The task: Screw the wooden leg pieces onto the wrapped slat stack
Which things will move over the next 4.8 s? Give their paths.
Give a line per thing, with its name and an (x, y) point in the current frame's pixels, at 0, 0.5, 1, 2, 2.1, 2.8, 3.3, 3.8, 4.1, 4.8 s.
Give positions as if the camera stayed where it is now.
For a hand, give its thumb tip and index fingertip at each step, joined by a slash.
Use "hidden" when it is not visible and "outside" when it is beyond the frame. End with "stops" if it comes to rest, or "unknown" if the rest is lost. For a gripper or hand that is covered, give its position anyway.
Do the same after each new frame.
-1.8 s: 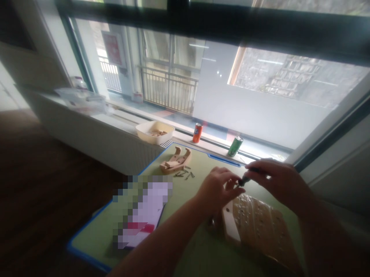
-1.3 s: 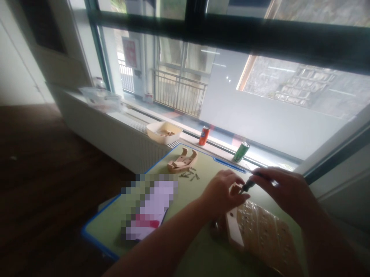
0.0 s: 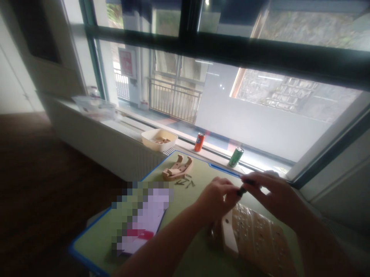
black-handled screwdriver: (243, 189) (238, 192) (255, 185) (247, 191) (245, 191) (243, 192) (243, 190) (245, 191) (243, 191) (242, 190)
curved wooden leg piece: (228, 230) (228, 225) (228, 222) (225, 215) (225, 216) (225, 218) (225, 222) stops
left hand: (241, 198)/(242, 192) (238, 197)/(241, 194) (224, 189)/(222, 193) (235, 203)/(230, 200) (234, 204)/(231, 201) (236, 205)/(230, 204) (234, 207)/(230, 204) (232, 208)/(229, 205) stops
right hand: (248, 187)/(243, 178) (248, 189)/(243, 187) (267, 176)/(259, 177) (257, 172)/(262, 188) (253, 173)/(256, 188) (252, 172)/(254, 187) (252, 170)/(252, 182) (256, 169)/(257, 185) (255, 169)/(256, 186) (247, 173)/(246, 182)

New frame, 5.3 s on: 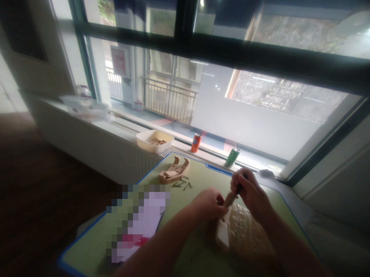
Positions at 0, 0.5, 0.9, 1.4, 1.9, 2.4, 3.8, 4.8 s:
black-handled screwdriver: (239, 189) (238, 190) (238, 193) (238, 196) (241, 190) (237, 184) (261, 189) (259, 204)
curved wooden leg piece: (223, 224) (222, 221) (222, 221) (224, 219) (224, 217) (229, 224) (231, 228) (233, 233)
left hand: (228, 209)/(224, 206) (229, 207)/(224, 208) (230, 208)/(224, 209) (227, 206)/(223, 207) (228, 207)/(225, 207) (234, 211)/(228, 214) (226, 191)/(227, 192) (234, 215)/(240, 211)
right hand: (239, 176)/(241, 180) (235, 178)/(238, 182) (240, 202)/(246, 189) (240, 197)/(248, 198) (240, 196)/(246, 198) (240, 197)/(239, 192) (263, 188)/(261, 185) (264, 205)/(259, 191)

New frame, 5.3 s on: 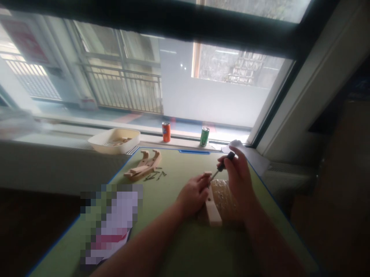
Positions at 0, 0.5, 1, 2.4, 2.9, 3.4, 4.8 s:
black-handled screwdriver: (223, 165) (220, 170) (218, 172) (212, 170) (211, 172) (211, 169) (211, 168)
left hand: (208, 189)/(214, 177) (202, 183)/(209, 181) (206, 182)/(208, 183) (211, 148)/(209, 152) (219, 162)/(212, 164) (216, 162)/(217, 160) (214, 158)/(216, 164)
right hand: (228, 161)/(229, 149) (224, 168)/(225, 153) (222, 170)/(222, 155) (215, 174)/(216, 157) (211, 174)/(210, 169) (214, 173)/(209, 167) (211, 175)/(208, 171)

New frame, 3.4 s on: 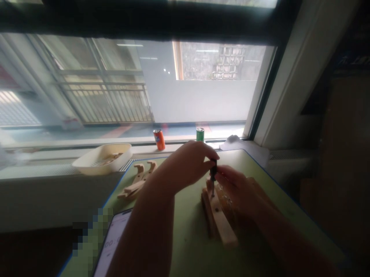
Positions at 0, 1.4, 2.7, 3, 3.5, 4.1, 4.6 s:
left hand: (218, 164)/(219, 162) (215, 160)/(219, 166) (220, 168)/(209, 171) (216, 167)/(215, 170) (221, 165)/(210, 170) (223, 170)/(213, 172) (219, 167)/(212, 174)
right hand: (218, 176)/(211, 170) (215, 180)/(210, 175) (212, 182)/(216, 181) (210, 183)/(217, 180) (212, 182)/(215, 179) (211, 184)/(212, 180) (211, 183)/(211, 187)

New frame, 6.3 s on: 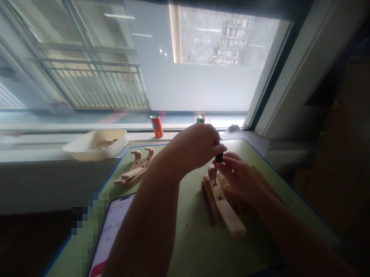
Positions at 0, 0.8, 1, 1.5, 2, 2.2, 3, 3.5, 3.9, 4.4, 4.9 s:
left hand: (226, 148)/(215, 156) (225, 147)/(214, 157) (226, 145)/(214, 155) (228, 146)/(216, 156) (227, 148)/(214, 156) (227, 148)/(214, 155) (229, 148)/(214, 157) (225, 149)/(211, 159) (228, 148)/(212, 154) (222, 150)/(215, 157) (225, 154)/(225, 159)

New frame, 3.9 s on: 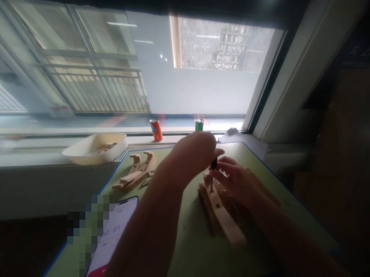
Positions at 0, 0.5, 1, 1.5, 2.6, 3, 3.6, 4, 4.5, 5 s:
black-handled screwdriver: (213, 164) (211, 164) (213, 165) (212, 164) (214, 169) (214, 170) (213, 180) (215, 165) (210, 181) (213, 175)
left hand: (224, 151)/(209, 158) (218, 154)/(211, 161) (221, 158)/(221, 162) (218, 154)/(211, 160) (219, 158)/(209, 158) (222, 159)/(226, 163) (222, 155)/(208, 162) (216, 156)/(216, 161) (223, 160)/(209, 163) (211, 163)/(212, 170)
right hand: (212, 173)/(209, 172) (213, 171)/(211, 173) (213, 172)/(210, 173) (211, 173)/(210, 173) (209, 178)/(205, 176) (213, 172)/(209, 169) (209, 178)/(207, 170) (212, 173)/(209, 172) (208, 181)/(207, 180) (208, 179)/(206, 175)

